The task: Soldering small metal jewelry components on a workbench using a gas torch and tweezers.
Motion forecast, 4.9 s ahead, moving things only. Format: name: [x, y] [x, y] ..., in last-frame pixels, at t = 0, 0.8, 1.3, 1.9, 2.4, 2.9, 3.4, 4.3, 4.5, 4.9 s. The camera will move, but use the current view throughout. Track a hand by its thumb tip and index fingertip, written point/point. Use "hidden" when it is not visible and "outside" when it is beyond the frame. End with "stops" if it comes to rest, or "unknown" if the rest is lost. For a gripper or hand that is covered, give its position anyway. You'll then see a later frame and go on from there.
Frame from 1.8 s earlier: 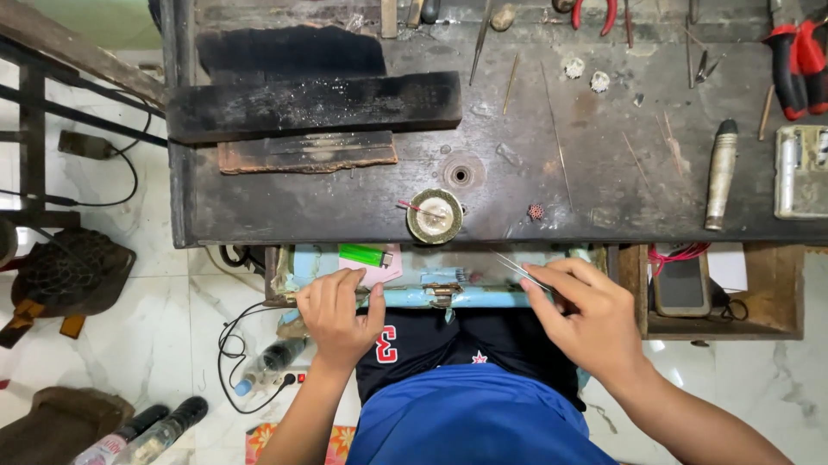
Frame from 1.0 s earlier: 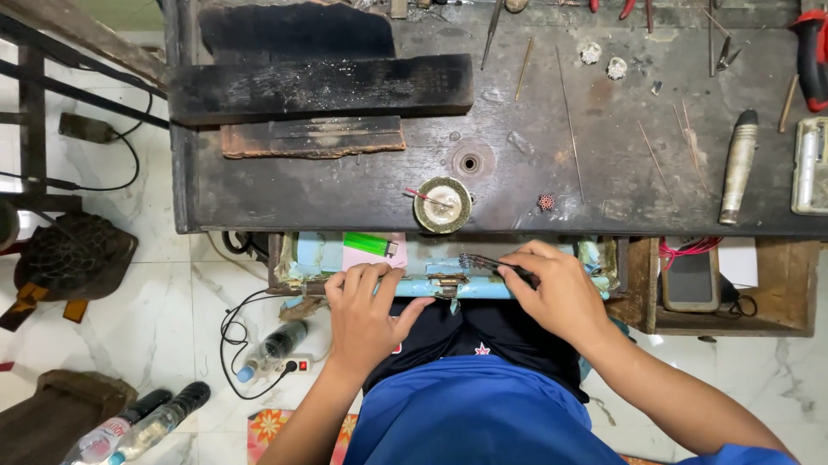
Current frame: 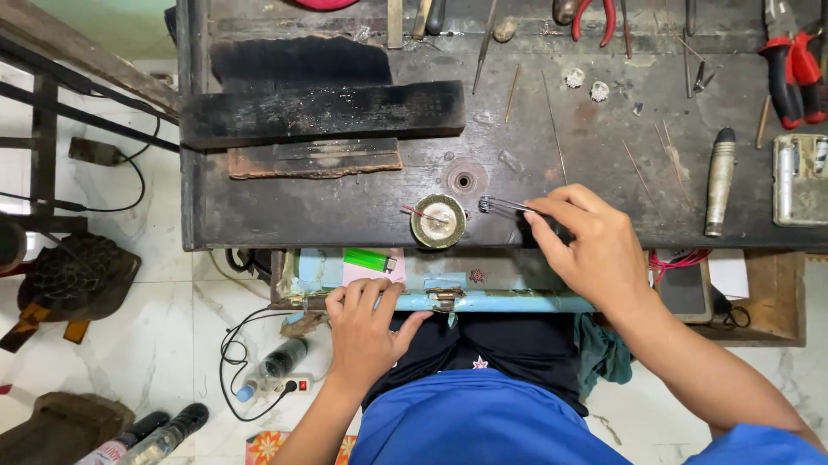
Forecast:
metal tweezers: [520, 208] [530, 219] [531, 212] [573, 223] [564, 221] [559, 221] hidden hidden outside outside
light blue workbench drawer: [442, 282] [442, 282] [447, 281] [445, 304] [440, 316] stops
small flower-shaped metal jewelry piece: [486, 204] [487, 197] [489, 198] [513, 213] [538, 217] [536, 216] hidden hidden outside outside
left hand: [429, 312]/[402, 289] [431, 310]/[406, 294] [430, 310]/[406, 294] [432, 352]/[410, 336] [434, 335]/[419, 307] [399, 220]/[396, 202] [405, 215]/[398, 193] [402, 213]/[394, 196] [401, 214]/[398, 197] [402, 215]/[404, 205]
right hand: [533, 214]/[528, 208] [530, 221]/[528, 222] [533, 211]/[529, 213] [570, 226]/[568, 224] [567, 223]/[563, 232] [552, 223]/[545, 231] [470, 2]/[472, 18] outside outside outside

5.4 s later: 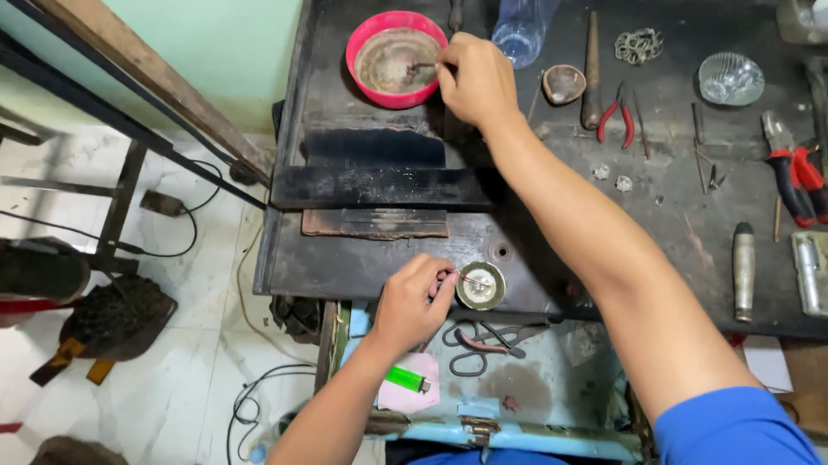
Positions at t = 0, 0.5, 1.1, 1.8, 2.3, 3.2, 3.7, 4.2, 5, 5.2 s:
metal tweezers: [440, 65] [445, 27] [456, 73] [467, 86] [463, 96] [527, 162] [513, 189] stops
small flower-shaped metal jewelry piece: [411, 68] [414, 22] [423, 69] [435, 82] [434, 93] [500, 167] [486, 203] stops
thin red-handled flux brush: [466, 279] [460, 280] [464, 286] [463, 298] [462, 298] [447, 217] [452, 214] stops
left hand: [452, 284]/[452, 281] [454, 286]/[454, 282] [453, 288]/[454, 284] [451, 297]/[455, 298] [449, 298]/[452, 300] [419, 221]/[425, 228] [429, 218]/[431, 216] stops
right hand: [440, 67]/[439, 71] [455, 40]/[449, 47] [460, 73]/[455, 76] [471, 87]/[466, 93] [471, 98]/[466, 105] [531, 164]/[530, 170] [517, 190]/[522, 198] stops

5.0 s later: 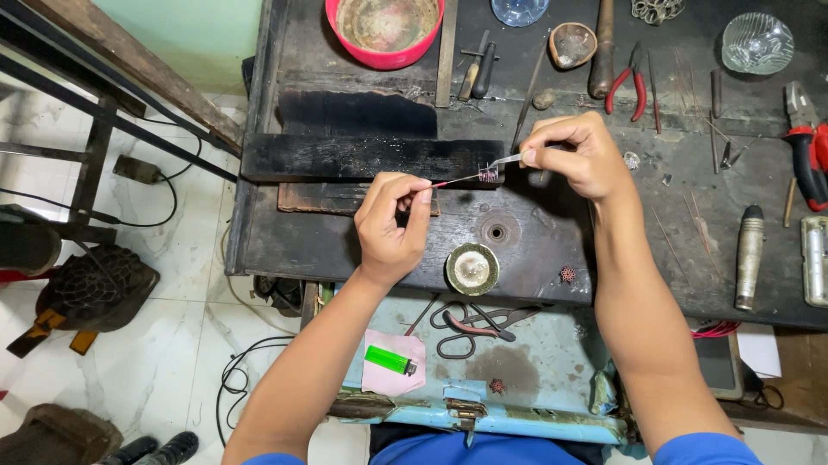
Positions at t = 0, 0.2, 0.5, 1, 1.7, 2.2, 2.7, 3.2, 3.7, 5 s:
metal tweezers: [517, 158] [517, 157] [512, 147] [473, 149] [487, 153] [555, 177] [562, 224] stops
light blue workbench drawer: [466, 366] [466, 366] [466, 366] [466, 366] [468, 360] [469, 321] [475, 330] stops
small flower-shaped metal jewelry piece: [488, 172] [488, 173] [478, 157] [430, 157] [442, 162] stops
thin red-handled flux brush: [449, 182] [448, 182] [437, 206] [462, 274] stops
gas soldering torch: hidden hidden hidden hidden hidden hidden hidden hidden [149, 204] [486, 294]
left hand: [424, 188]/[429, 186] [424, 188]/[427, 185] [423, 208]/[427, 209] [449, 358]/[448, 324] [448, 413]/[451, 397] [463, 357]/[449, 325] [233, 184]/[236, 176] [234, 159]/[242, 163] [161, 208]/[174, 206] [427, 329]/[402, 317]
right hand: [523, 157]/[526, 168] [522, 157]/[526, 168] [518, 149]/[516, 153] [470, 152]/[468, 153] [486, 156]/[481, 156] [554, 179]/[549, 174] [575, 233]/[580, 214] [583, 370]/[572, 365] [478, 413]/[457, 379] [481, 378]/[466, 353]

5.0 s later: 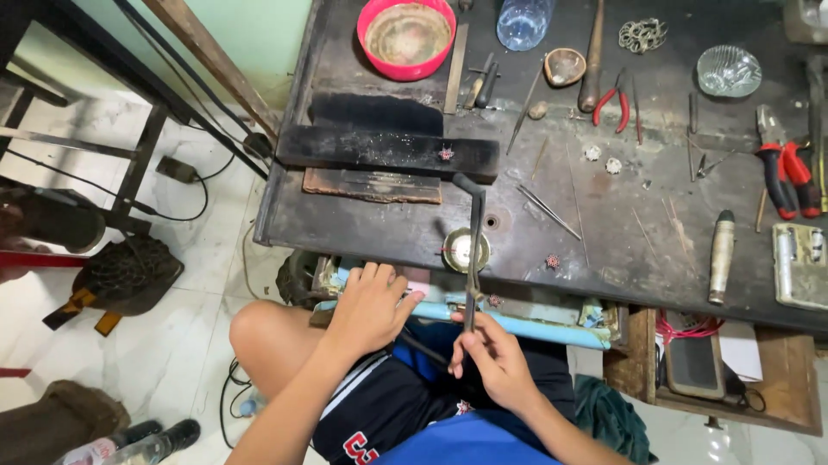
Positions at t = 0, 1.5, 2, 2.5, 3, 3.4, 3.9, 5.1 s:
gas soldering torch: [474, 265] [463, 261] [419, 246] [403, 245] [378, 239] [378, 238] [370, 238] [380, 244]
green lighter: hidden [434, 226] [361, 259] stops
left hand: [421, 297]/[400, 289] [437, 203]/[447, 231] [411, 305]/[404, 284] [389, 298]/[383, 276] [373, 290]/[363, 266] [373, 289]/[364, 263] [367, 288]/[358, 263] [375, 290]/[367, 266]
right hand: [465, 336]/[453, 317] [440, 337]/[469, 282] [412, 322]/[429, 265] [483, 353]/[472, 336] [622, 281]/[616, 277] [624, 283]/[619, 281] [628, 285]/[623, 283] [627, 288]/[618, 309]

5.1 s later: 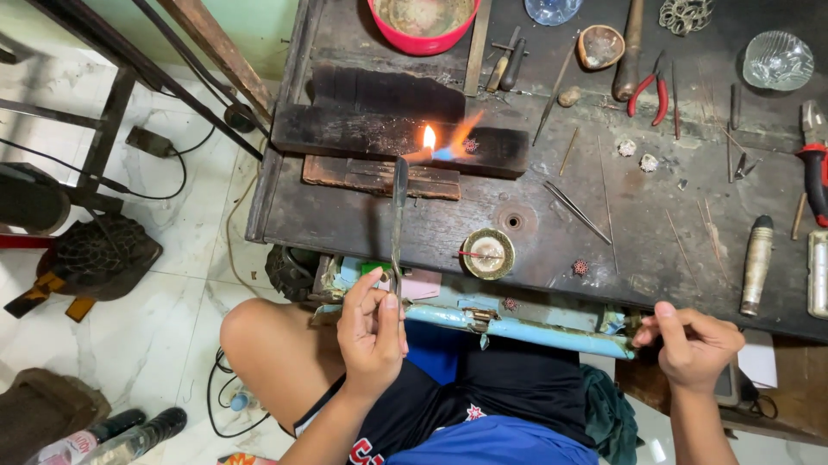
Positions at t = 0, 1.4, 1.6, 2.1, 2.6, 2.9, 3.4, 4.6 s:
gas soldering torch: [396, 248] [388, 243] [396, 246] [418, 249] [432, 250] [430, 247] [439, 226] [406, 247]
left hand: [390, 301]/[381, 273] [382, 295]/[373, 270] [388, 299]/[380, 272] [405, 306]/[401, 278] [416, 306]/[412, 280] [414, 307]/[410, 280] [413, 283]/[421, 248] [395, 308]/[389, 277]
right hand: [660, 301]/[648, 321] [630, 311]/[626, 329] stops

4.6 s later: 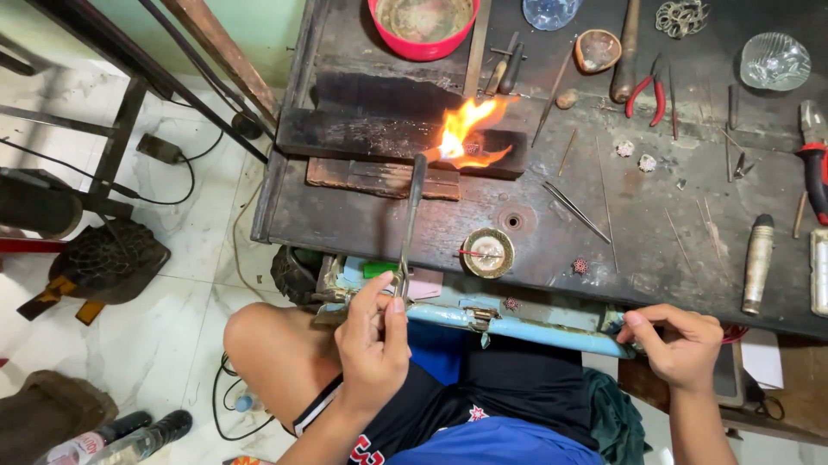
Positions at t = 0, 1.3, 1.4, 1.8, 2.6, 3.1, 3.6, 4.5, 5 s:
gas soldering torch: [406, 245] [441, 250] [447, 249] [469, 254] [434, 247] [394, 211] [456, 240] [395, 239] [400, 242]
left hand: [396, 305]/[390, 275] [423, 311]/[424, 287] [426, 311]/[429, 287] [443, 311]/[454, 288] [414, 305]/[413, 278] [378, 265]/[375, 229] [427, 299]/[439, 269] [385, 298]/[378, 268] [389, 299]/[383, 271]
right hand: [631, 310]/[627, 327] [629, 312]/[625, 327] [630, 312]/[626, 327] [629, 311]/[625, 328] [630, 312]/[626, 328] [630, 311]/[626, 327] [628, 311]/[625, 328] [592, 361]/[583, 380] [541, 402]/[581, 368]

